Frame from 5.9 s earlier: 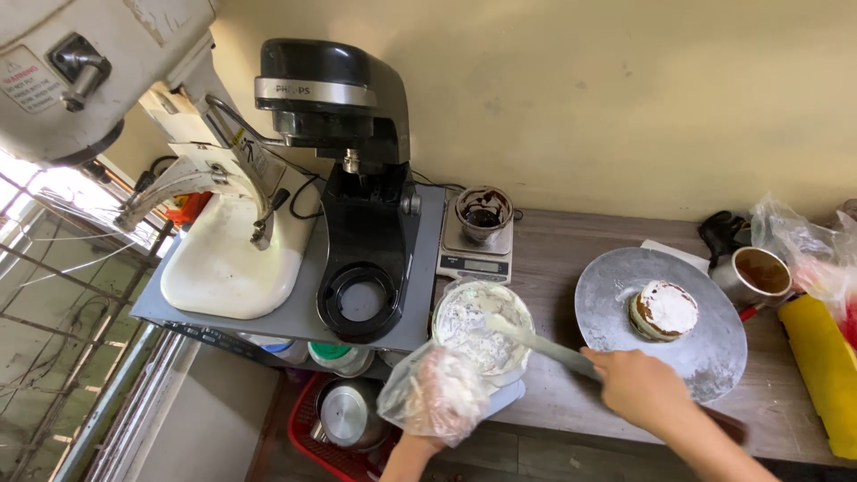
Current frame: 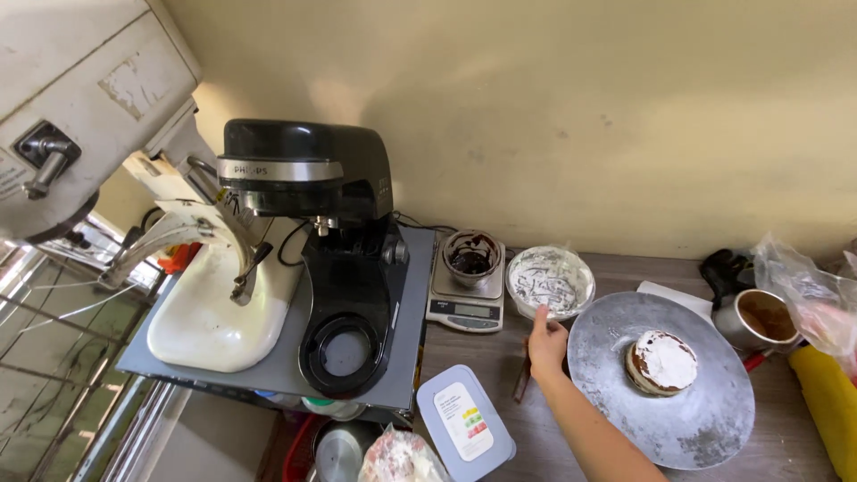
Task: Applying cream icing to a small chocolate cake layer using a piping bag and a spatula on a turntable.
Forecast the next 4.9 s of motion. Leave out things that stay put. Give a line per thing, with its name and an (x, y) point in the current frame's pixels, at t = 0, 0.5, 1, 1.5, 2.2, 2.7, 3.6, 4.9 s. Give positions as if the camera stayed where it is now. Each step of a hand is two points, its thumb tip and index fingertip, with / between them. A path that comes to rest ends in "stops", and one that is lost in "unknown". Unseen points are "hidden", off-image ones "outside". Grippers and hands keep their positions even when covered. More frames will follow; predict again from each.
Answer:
clear piping bag of white cream: hidden hidden hidden (504, 416) (576, 461) (528, 447) outside outside
icing spatula with wooden handle: (534, 341) (542, 310) (515, 333) stops
bowl of white cream: (550, 283) (534, 304) stops
right hand: (543, 311)/(539, 323) (527, 322)/(544, 308) (520, 405)/(497, 407) (542, 466)/(572, 388) (528, 455)/(537, 418) (587, 436)/(567, 390) outside outside/(562, 468)

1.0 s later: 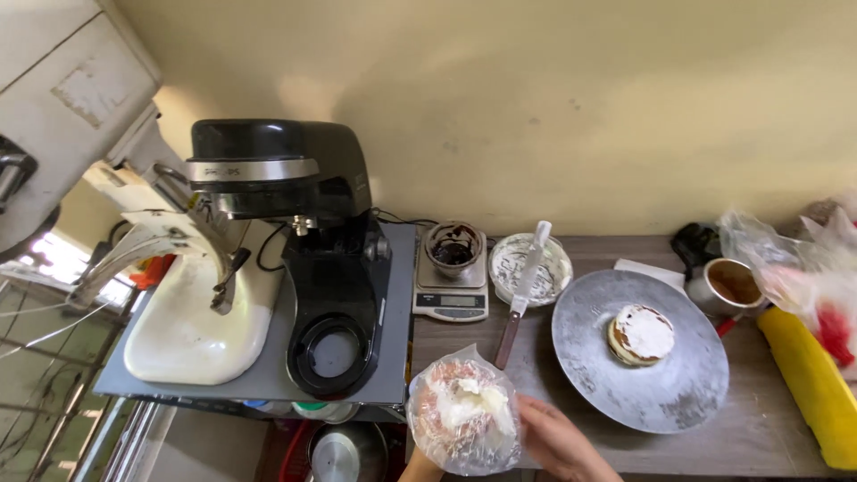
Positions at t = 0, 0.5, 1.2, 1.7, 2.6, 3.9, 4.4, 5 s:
clear piping bag of white cream: hidden (509, 404) (580, 443) (534, 433) outside outside outside (537, 471)
right hand: (521, 394)/(499, 398) (550, 449)/(573, 372) (533, 442)/(539, 405) (590, 418)/(567, 375) outside/(684, 465) outside/(568, 451) outside/(554, 440) outside/(554, 447)

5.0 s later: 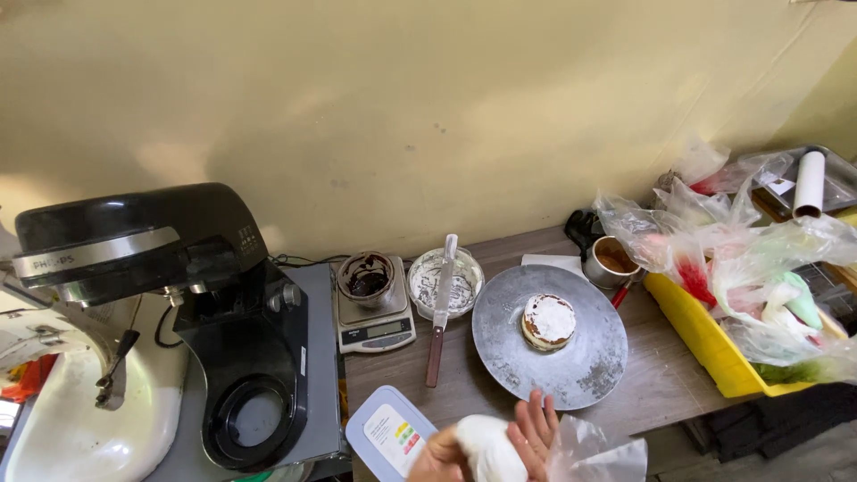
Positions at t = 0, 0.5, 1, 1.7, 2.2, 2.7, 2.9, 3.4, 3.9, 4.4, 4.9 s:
clear piping bag of white cream: (491, 450) (491, 472) (497, 463) (539, 463) (549, 469) (522, 472) (524, 459) (530, 460) (537, 471) (508, 462) (524, 466)
left hand: outside/(490, 449) (464, 469)/(483, 447) (480, 470)/(499, 452) (503, 471)/(505, 461) outside/(539, 480) outside (492, 464)/(515, 449) (494, 459)/(523, 442) outside/(514, 481) (480, 472)/(494, 452) (490, 479)/(511, 449)
right hand: (502, 459)/(501, 423) (512, 454)/(505, 445) (526, 442)/(521, 437) (587, 463)/(554, 426) (586, 446)/(568, 434) (548, 449)/(556, 409) (536, 438)/(541, 409) (534, 444)/(538, 420) (540, 434)/(536, 402) (533, 433)/(534, 418) (529, 456)/(540, 416)

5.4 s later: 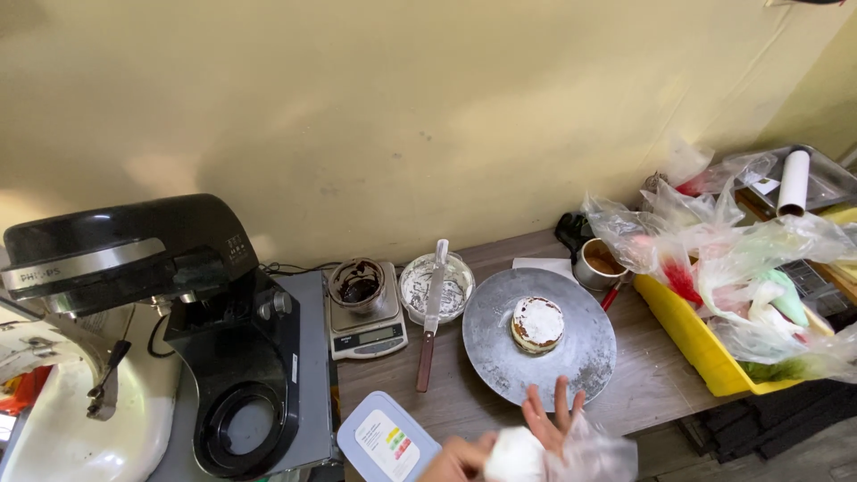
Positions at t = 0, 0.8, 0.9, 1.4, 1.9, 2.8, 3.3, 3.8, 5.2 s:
clear piping bag of white cream: (517, 458) (541, 450) (526, 432) (556, 388) (574, 371) (559, 364) (573, 366) (577, 363) (575, 384)
left hand: (486, 460)/(511, 444) (506, 464)/(516, 451) (503, 440)/(516, 428) (549, 388)/(557, 364) (577, 376)/(570, 355) (574, 371)/(568, 363) (588, 378)/(583, 354) (561, 387)/(556, 373) unknown
right hand: (521, 425)/(518, 402) (542, 441)/(535, 410) (540, 451)/(534, 414) (558, 366)/(552, 343) (591, 344)/(574, 340) (567, 348)/(565, 313) (565, 350)/(556, 329) (635, 357)/(600, 351) (574, 371)/(579, 342)

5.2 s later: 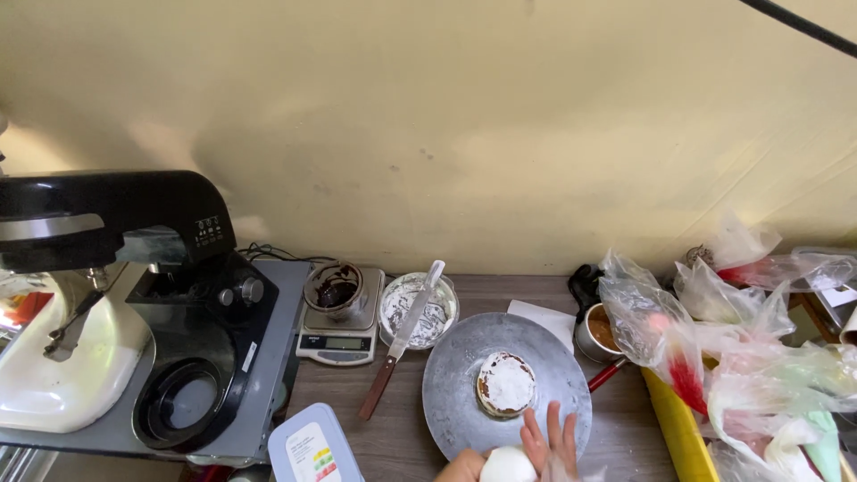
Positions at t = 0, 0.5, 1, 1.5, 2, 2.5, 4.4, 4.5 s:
clear piping bag of white cream: (509, 467) (508, 453) (523, 464) (505, 461) (501, 456) (501, 453) (461, 445) (458, 446)
right hand: (516, 450)/(527, 423) outside/(537, 443) (554, 469)/(568, 429) (553, 445)/(546, 405) (509, 466)/(505, 428) (509, 453)/(507, 421) (470, 438)/(465, 395) (468, 432)/(455, 387)

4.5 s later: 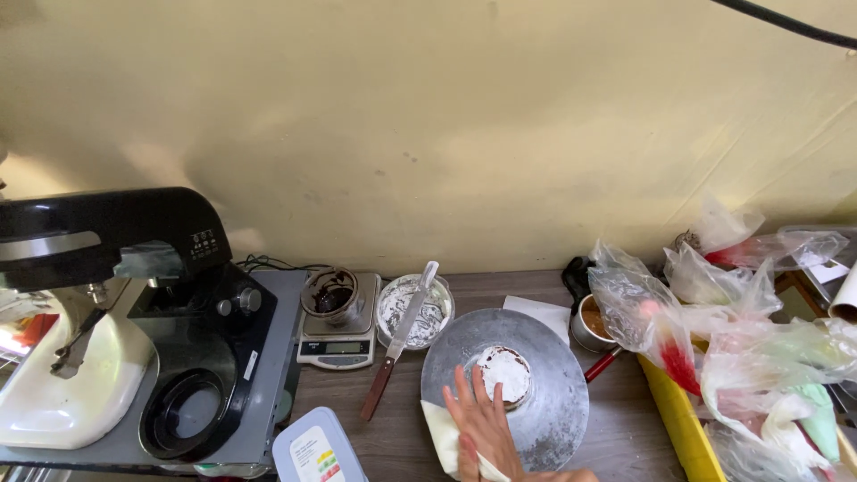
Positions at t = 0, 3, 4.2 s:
clear piping bag of white cream: (451, 442) (574, 409) (579, 406)
left hand: (511, 457)/(500, 441) outside/(480, 471) (416, 429)/(440, 448)
right hand: (465, 429)/(451, 386) (615, 375)/(594, 387) (631, 377)/(614, 387)

